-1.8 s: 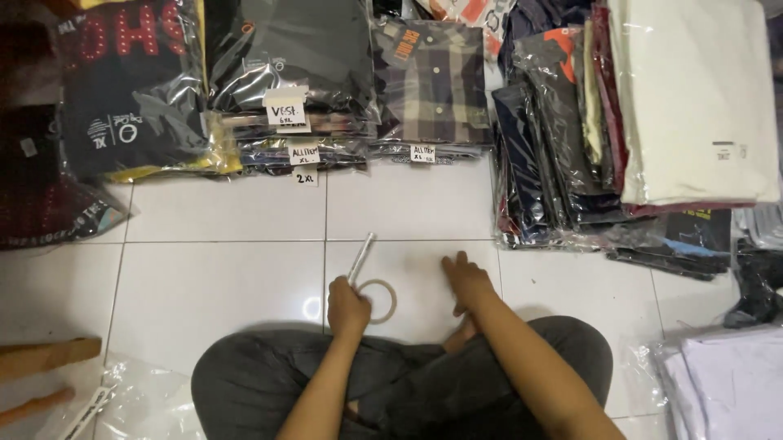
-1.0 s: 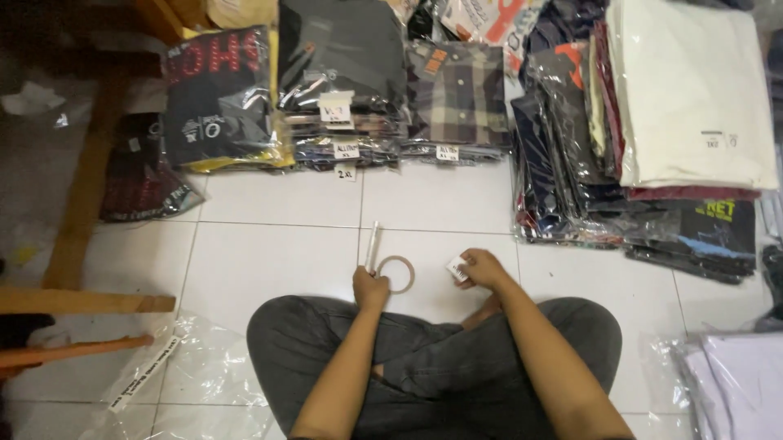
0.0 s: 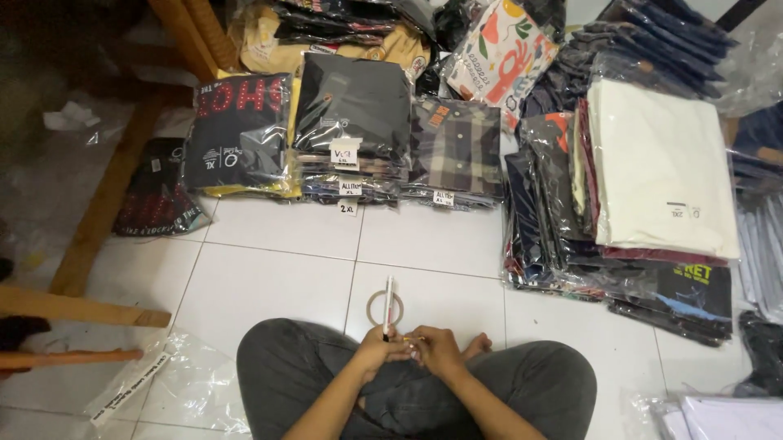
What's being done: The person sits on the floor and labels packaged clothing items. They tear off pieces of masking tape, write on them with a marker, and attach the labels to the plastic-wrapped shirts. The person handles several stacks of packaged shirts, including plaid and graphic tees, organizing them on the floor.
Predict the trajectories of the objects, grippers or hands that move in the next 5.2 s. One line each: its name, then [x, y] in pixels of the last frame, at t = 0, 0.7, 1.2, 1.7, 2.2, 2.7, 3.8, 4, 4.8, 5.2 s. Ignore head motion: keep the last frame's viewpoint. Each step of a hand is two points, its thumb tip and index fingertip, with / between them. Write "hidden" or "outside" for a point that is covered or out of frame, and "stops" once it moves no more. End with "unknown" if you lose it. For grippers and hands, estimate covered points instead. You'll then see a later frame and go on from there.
white marker pen: [388, 308] [387, 309] [405, 316] [357, 307] [211, 385] [232, 366] hidden hidden hidden hidden
small yellow and white label scrap: [414, 341] [410, 343] [415, 354] [353, 384] [288, 415] outside stops
bagged black SHOT shirt: [240, 132] [240, 132] [240, 132] [240, 132] [240, 132] [240, 132] [240, 132] [240, 139] [248, 142] [235, 152]
stack of bagged shirts with yellow BIG ORET tee: [254, 187] [254, 187] [254, 187] [254, 187] [254, 187] [254, 187] [254, 187] [278, 137] [292, 142] [281, 149]
left hand: [407, 345]/[392, 340] [401, 344]/[397, 335] [414, 354]/[398, 345] [363, 326]/[360, 324] [216, 409]/[208, 425] [226, 375]/[225, 393] [264, 305]/[243, 286] stops
right hand: [416, 342]/[410, 345] [416, 349]/[414, 344] [417, 357]/[412, 344] [402, 361]/[404, 352] [405, 355]/[409, 354] [404, 364]/[409, 361] [276, 206]/[276, 213] [273, 197]/[274, 195] [278, 205]/[277, 199] [268, 205]/[269, 205]

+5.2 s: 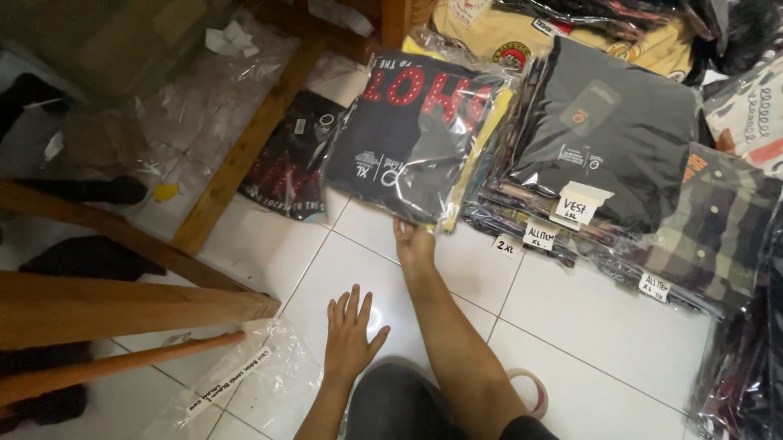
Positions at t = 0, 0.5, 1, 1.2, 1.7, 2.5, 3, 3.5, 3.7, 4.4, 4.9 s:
bagged black SHOT shirt: [410, 137] [411, 239] [475, 304] [515, 333] [576, 394] [589, 407] [622, 372] [604, 338] [609, 342] [667, 429] [667, 429]
bagged black SHOT shirt with hang tag: [291, 155] [291, 155] [291, 155] [291, 155] [291, 155] [291, 155] [291, 155] [318, 175] [334, 214] [451, 379] outside
stack of bagged shirts with yellow BIG ORET tee: [475, 153] [498, 240] [509, 239] [509, 278] [559, 321] stops
left hand: [387, 328]/[367, 294] [346, 344]/[335, 325] [344, 345]/[339, 343] [343, 341]/[337, 340] [346, 345]/[340, 348] [353, 348]/[347, 363] [320, 261]/[302, 242] [337, 246]/[325, 254] [366, 281]/[360, 286] [401, 422]/[387, 410] outside
right hand: [423, 210]/[418, 205] [462, 297]/[455, 300] [574, 327]/[562, 333] [615, 333]/[602, 338] [777, 413]/[755, 407] [654, 412]/[688, 395] [721, 390]/[728, 419] [672, 384]/[670, 386] [663, 389]/[663, 402] outside outside

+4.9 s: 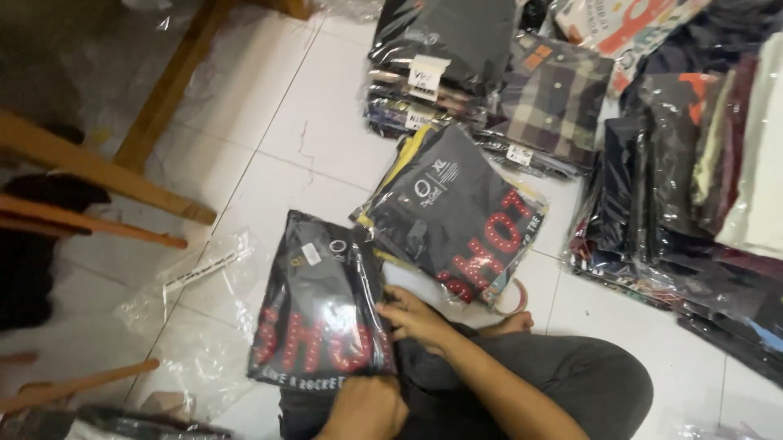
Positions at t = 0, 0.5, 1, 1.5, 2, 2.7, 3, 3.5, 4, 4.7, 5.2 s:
white marker pen: hidden [248, 387] [238, 405] [381, 304] [385, 324] [383, 328] [385, 324] [389, 314] [382, 307] [390, 310] [390, 317]
bagged black SHOT shirt with hang tag: [324, 303] [329, 311] [343, 330] [467, 208] [460, 213] [449, 207] [452, 209] [451, 213] [441, 211] [440, 224] [448, 229]
stack of bagged shirts with yellow BIG ORET tee: [398, 165] [398, 165] [398, 165] [398, 165] [398, 165] [398, 165] [399, 156] [389, 182] [361, 193] [362, 196] [371, 200]
left hand: [397, 400]/[384, 401] [281, 292]/[262, 290] [280, 313]/[278, 328] [410, 224]/[403, 245] [400, 251]/[382, 253] [408, 254]/[398, 262] [418, 242]/[400, 262] [405, 212]/[381, 234] [362, 203]/[360, 228] [364, 204]/[361, 215] [391, 235]/[377, 221]
right hand: [380, 309]/[380, 290] [388, 319]/[373, 302] [388, 306]/[379, 294] [524, 177]/[554, 148] [494, 213]/[505, 187] [497, 196]/[513, 165] [554, 196]/[549, 188] [565, 211]/[531, 212] [515, 206]/[514, 206] [507, 235]/[506, 253] [504, 229]/[507, 231]

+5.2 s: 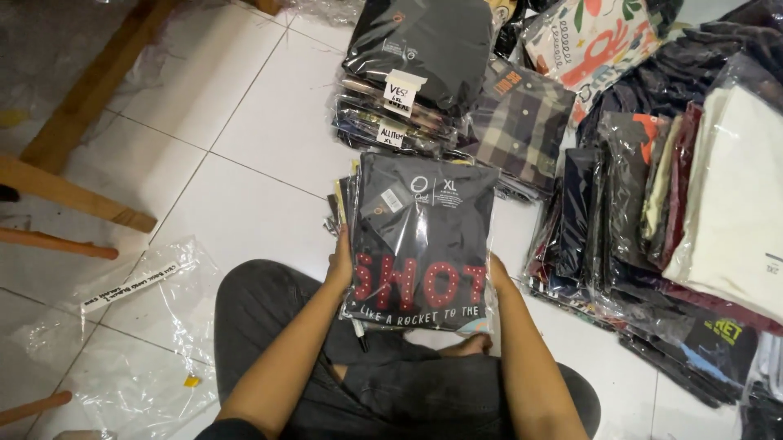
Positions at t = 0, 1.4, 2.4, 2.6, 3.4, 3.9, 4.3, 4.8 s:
white marker pen: [358, 332] [365, 331] [364, 316] [368, 313] [255, 271] [191, 247] [162, 263] [334, 278]
bagged black SHOT shirt with hang tag: [422, 242] [466, 246] [559, 374] [557, 375] [540, 371] [474, 238] [447, 238] [445, 228]
stack of bagged shirts with yellow BIG ORET tee: [345, 210] [378, 218] [428, 244] [434, 243] [381, 217] [261, 177] [229, 162] [225, 161]
left hand: [362, 246]/[347, 230] [434, 268]/[415, 228] [389, 240]/[363, 256] [391, 236]/[387, 253] [335, 203]/[327, 210] [206, 179]/[205, 186] [182, 173]/[181, 200] [390, 222]/[380, 223]
right hand: [477, 245]/[478, 245] [506, 240]/[506, 243] [618, 393]/[606, 389] [618, 383]/[610, 379] [599, 371]/[591, 364] [524, 249]/[523, 245] [480, 251]/[489, 256] [471, 254]/[489, 258]

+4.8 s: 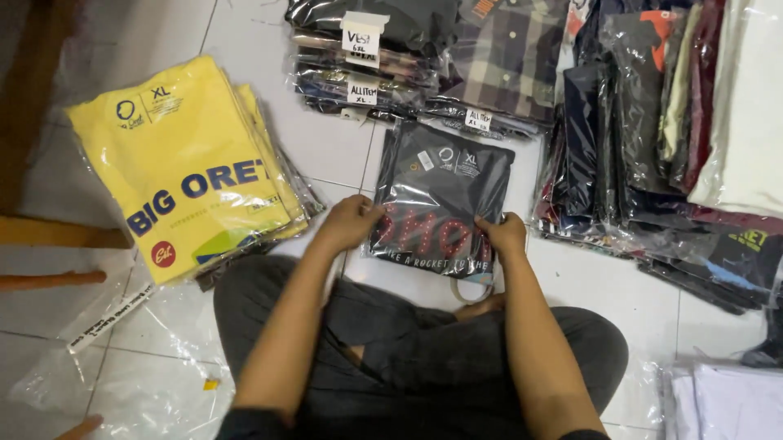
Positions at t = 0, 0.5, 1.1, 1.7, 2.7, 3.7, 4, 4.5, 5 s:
white marker pen: [333, 279] [359, 273] [353, 273] [355, 270] [356, 266] [332, 268] [333, 269] [347, 266] [352, 266]
bagged black SHOT shirt with hang tag: [443, 202] [502, 211] [522, 219] [449, 207] [433, 204] [385, 200] [386, 201] [409, 206] [406, 210]
bagged black SHOT shirt with rocket print: hidden hidden hidden hidden hidden [473, 203] [485, 205] [538, 204] [430, 200]
left hand: [381, 210]/[371, 209] [379, 215]/[375, 216] [380, 218]/[375, 216] [379, 208]/[378, 211] [365, 185]/[363, 204] [345, 206]/[334, 205] [347, 205]/[333, 204] [371, 213]/[359, 208] [373, 212]/[363, 205]
right hand: [475, 222]/[495, 221] [545, 217]/[550, 207] [564, 223]/[571, 209] [494, 216]/[511, 204] [396, 210]/[400, 167] [483, 219]/[488, 213] [507, 215]/[514, 209] [573, 225]/[583, 210] [481, 229]/[478, 228]

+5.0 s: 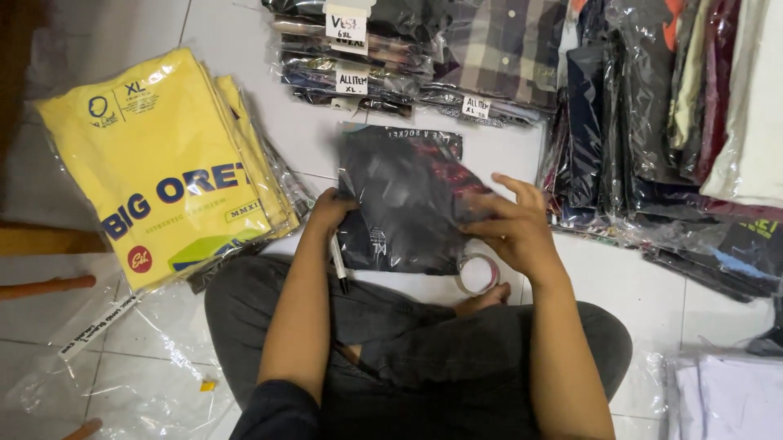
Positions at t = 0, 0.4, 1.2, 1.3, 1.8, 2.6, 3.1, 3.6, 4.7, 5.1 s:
white marker pen: [339, 263] [335, 253] [346, 265] [346, 267] [336, 285] [334, 287] [342, 283] [355, 283] [346, 314] [342, 325]
masking tape roll: [478, 274] [478, 274] [478, 274] [478, 274] [478, 274] [478, 274] [515, 260] [551, 287] stops
bagged black SHOT shirt with hang tag: [394, 202] [389, 184] [381, 171] [376, 191] [350, 175] hidden hidden hidden hidden hidden
bagged black SHOT shirt with rocket print: [414, 198] [395, 193] [421, 214] [458, 205] [419, 196] [396, 199] [401, 196] [428, 198] [429, 193] [432, 205]
left hand: [359, 205]/[349, 197] [355, 201]/[348, 196] [346, 192]/[342, 194] [343, 195]/[339, 199] [344, 206]/[338, 224] [364, 226]/[343, 225] [362, 222]/[342, 220] [393, 220]/[376, 211] [382, 270]/[378, 215] [375, 265]/[352, 216]
right hand: [470, 229]/[466, 229] [456, 217]/[474, 220] [476, 210]/[484, 202] [516, 198]/[519, 191] [378, 272]/[372, 288] [440, 221]/[453, 205] [526, 231]/[523, 231] [466, 227]/[482, 220] [456, 273]/[444, 220] [450, 289]/[460, 218]

